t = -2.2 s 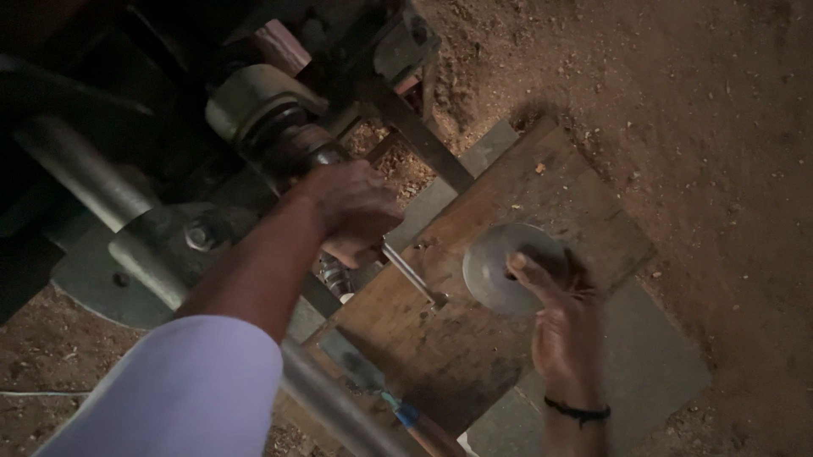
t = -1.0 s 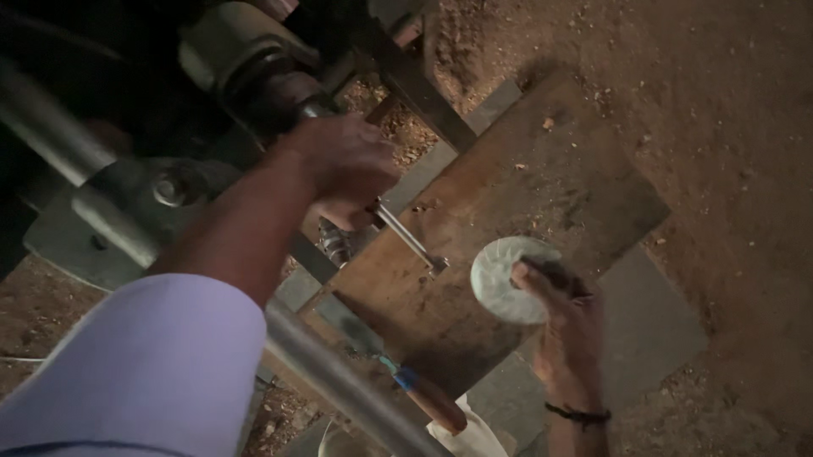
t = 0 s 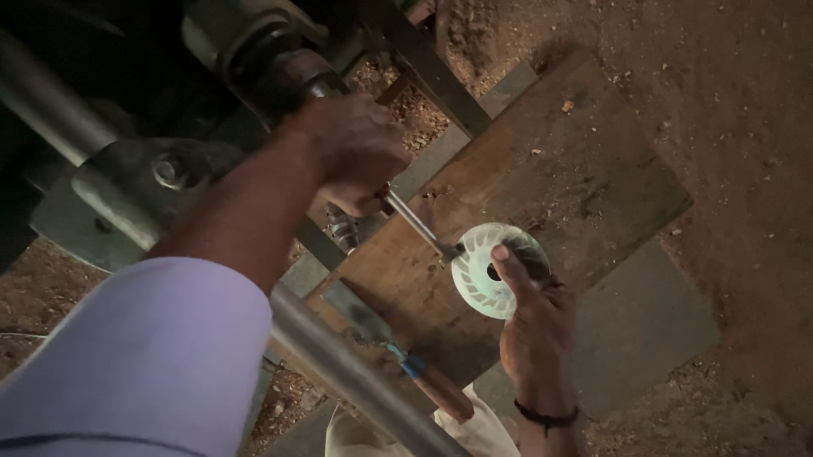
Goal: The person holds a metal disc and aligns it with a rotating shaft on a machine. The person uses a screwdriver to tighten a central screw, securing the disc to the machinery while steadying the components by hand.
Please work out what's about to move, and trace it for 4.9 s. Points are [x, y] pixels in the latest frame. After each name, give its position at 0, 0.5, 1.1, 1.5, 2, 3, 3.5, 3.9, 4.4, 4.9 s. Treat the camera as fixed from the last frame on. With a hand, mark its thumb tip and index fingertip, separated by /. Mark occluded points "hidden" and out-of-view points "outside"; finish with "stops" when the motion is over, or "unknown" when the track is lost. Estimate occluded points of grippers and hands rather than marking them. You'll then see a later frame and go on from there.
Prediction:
round metal grinding disc: [499, 270] [506, 279] [502, 281] [500, 290] [500, 290] [499, 282] [503, 274] [532, 273] [510, 278] [511, 273]
left hand: [365, 198]/[361, 172] [367, 198]/[367, 166] [358, 208]/[369, 166] [365, 206]/[366, 169] [370, 202]/[356, 175] [365, 209]/[355, 179] [361, 205]/[359, 173] [365, 211]/[381, 170] [369, 203]/[359, 171] [367, 203]/[379, 171]
right hand: [498, 255]/[498, 247] [495, 265]/[501, 258] [491, 263]/[503, 260] [490, 267]/[498, 265] [491, 268]/[498, 261] [491, 272]/[494, 261] [493, 266]/[497, 261] [526, 261]/[533, 252] [499, 262]/[510, 255] [502, 263]/[507, 263]

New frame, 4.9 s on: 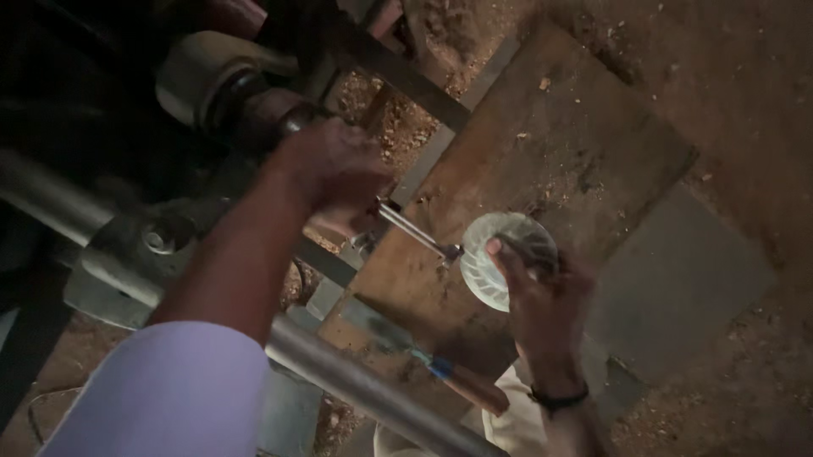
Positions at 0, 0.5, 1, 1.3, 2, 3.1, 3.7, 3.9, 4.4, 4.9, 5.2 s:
round metal grinding disc: [509, 260] [563, 249] [556, 252] [603, 259] [546, 283] [530, 238] [495, 220] [494, 223] [478, 204] [494, 220] [488, 211]
left hand: [362, 224]/[367, 191] [357, 223]/[350, 211] [348, 220]/[334, 193] [358, 226]/[350, 193] [350, 223]/[337, 186] [359, 218]/[360, 194] [372, 218]/[365, 186] [369, 213]/[367, 180] [369, 218]/[368, 190] [361, 215]/[362, 188] [359, 216]/[361, 188]
right hand: [498, 254]/[504, 251] [550, 240]/[573, 223] [546, 294]/[572, 217] [576, 261]/[597, 235] [555, 269]/[568, 244] [509, 216]/[534, 185] [462, 208]/[479, 177] [460, 204]/[475, 181] [456, 189]/[475, 171] [464, 200]/[482, 178] [463, 201]/[482, 179]

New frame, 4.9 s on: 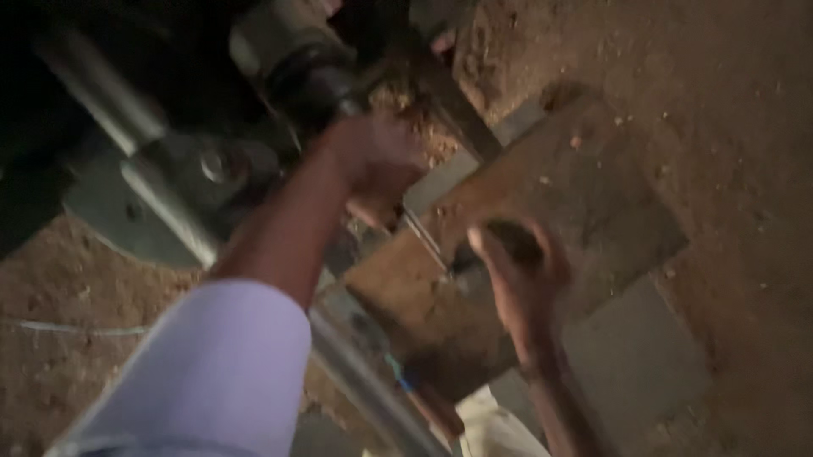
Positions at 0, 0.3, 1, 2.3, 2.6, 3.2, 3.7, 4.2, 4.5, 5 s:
round metal grinding disc: [498, 260] [495, 250] [496, 272] [524, 238] [517, 235] [542, 257] [521, 266] [530, 266] [489, 267] [479, 266]
right hand: [476, 231]/[498, 216] [474, 232]/[498, 217] [470, 249]/[512, 241] [542, 227]/[478, 207] [507, 223]/[481, 212] [533, 253]/[466, 223] [548, 260]/[515, 223] [528, 247]/[534, 221] [471, 249]/[497, 220] [462, 241]/[482, 227]

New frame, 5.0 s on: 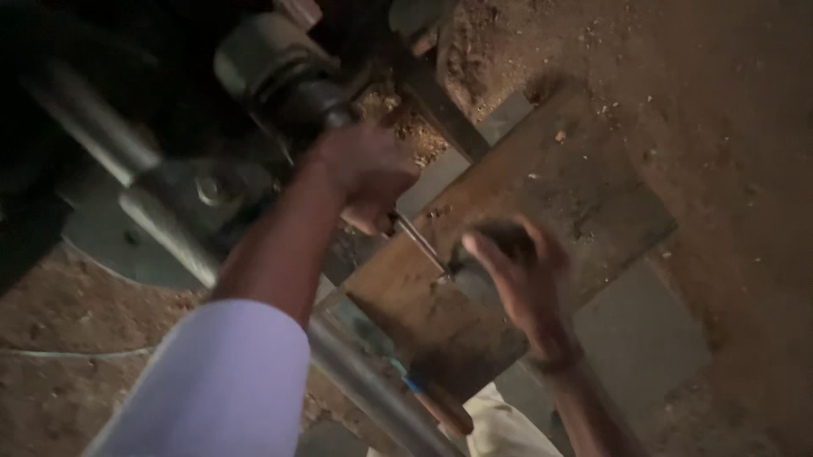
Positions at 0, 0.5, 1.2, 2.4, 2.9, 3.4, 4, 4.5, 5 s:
round metal grinding disc: [493, 261] [491, 245] [479, 256] [482, 246] [503, 268] [491, 262] [486, 252] [501, 244] [505, 264]
left hand: [374, 227]/[374, 204] [381, 230]/[377, 190] [373, 237]/[371, 202] [370, 244]/[374, 197] [380, 237]/[374, 195] [374, 230]/[384, 190] [377, 238]/[376, 195] [367, 233]/[368, 185] [382, 225]/[397, 189]
right hand: [475, 239]/[492, 223] [478, 239]/[488, 223] [473, 235]/[483, 214] [475, 223]/[482, 206] [486, 239]/[498, 218] [476, 240]/[492, 218] [477, 227]/[486, 210] [484, 229]/[490, 211] [486, 237]/[501, 212]

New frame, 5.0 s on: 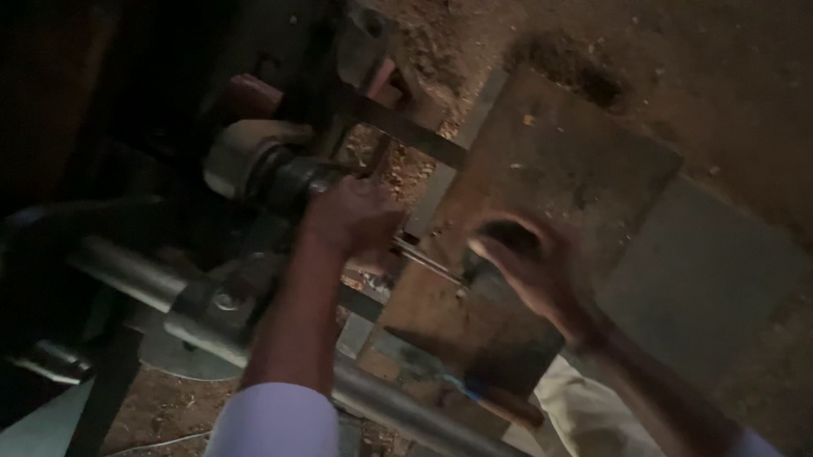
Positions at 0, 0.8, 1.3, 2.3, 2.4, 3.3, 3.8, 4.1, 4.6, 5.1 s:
round metal grinding disc: [500, 259] [481, 235] [521, 260] [517, 248] [498, 238] [492, 240] [514, 267] [513, 265] [485, 243] [553, 193]
left hand: [390, 255]/[394, 221] [395, 263]/[388, 241] [401, 254]/[399, 230] [402, 256]/[398, 233] [402, 261]/[398, 238] [398, 255]/[394, 233] [395, 254]/[392, 232] [396, 243]/[391, 220] [387, 248]/[378, 231] [401, 252]/[398, 215]
right hand: [475, 241]/[484, 214] [467, 227]/[474, 212] [485, 235]/[492, 218] [485, 229]/[492, 211] [477, 221]/[488, 205] [478, 227]/[488, 211] [480, 237]/[490, 218] [481, 233]/[490, 212] [472, 223]/[479, 202] [528, 189]/[538, 174]

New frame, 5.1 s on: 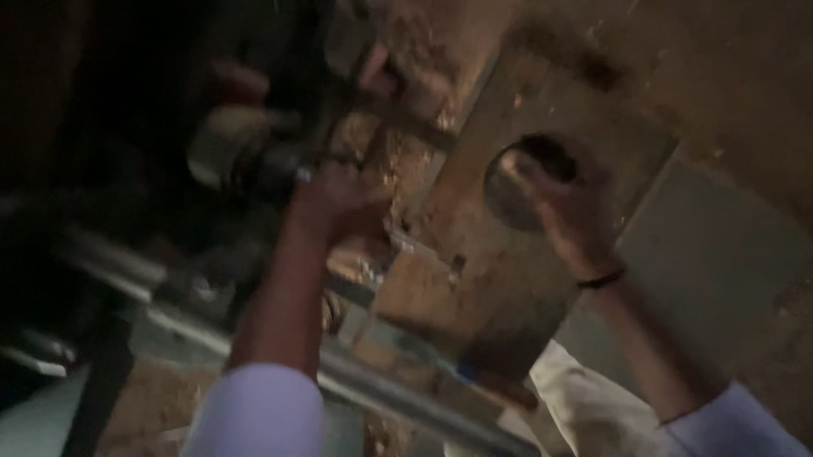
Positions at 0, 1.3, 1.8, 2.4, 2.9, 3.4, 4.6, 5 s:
round metal grinding disc: [530, 182] [535, 221] [528, 223] [544, 236] [610, 214] [550, 275] [478, 237] [464, 231]
left hand: [381, 246]/[377, 208] [375, 251]/[361, 221] [381, 251]/[366, 216] [376, 244]/[363, 223] [371, 251]/[361, 225] [372, 254]/[359, 227] [373, 251]/[366, 221] [374, 253]/[367, 228]
right hand: [504, 178]/[515, 163] [463, 273]/[479, 234] [515, 255]/[553, 191] [531, 232]/[560, 197] [600, 202]/[630, 161] [538, 261]/[549, 212] [457, 234]/[476, 218] [444, 217]/[476, 206]

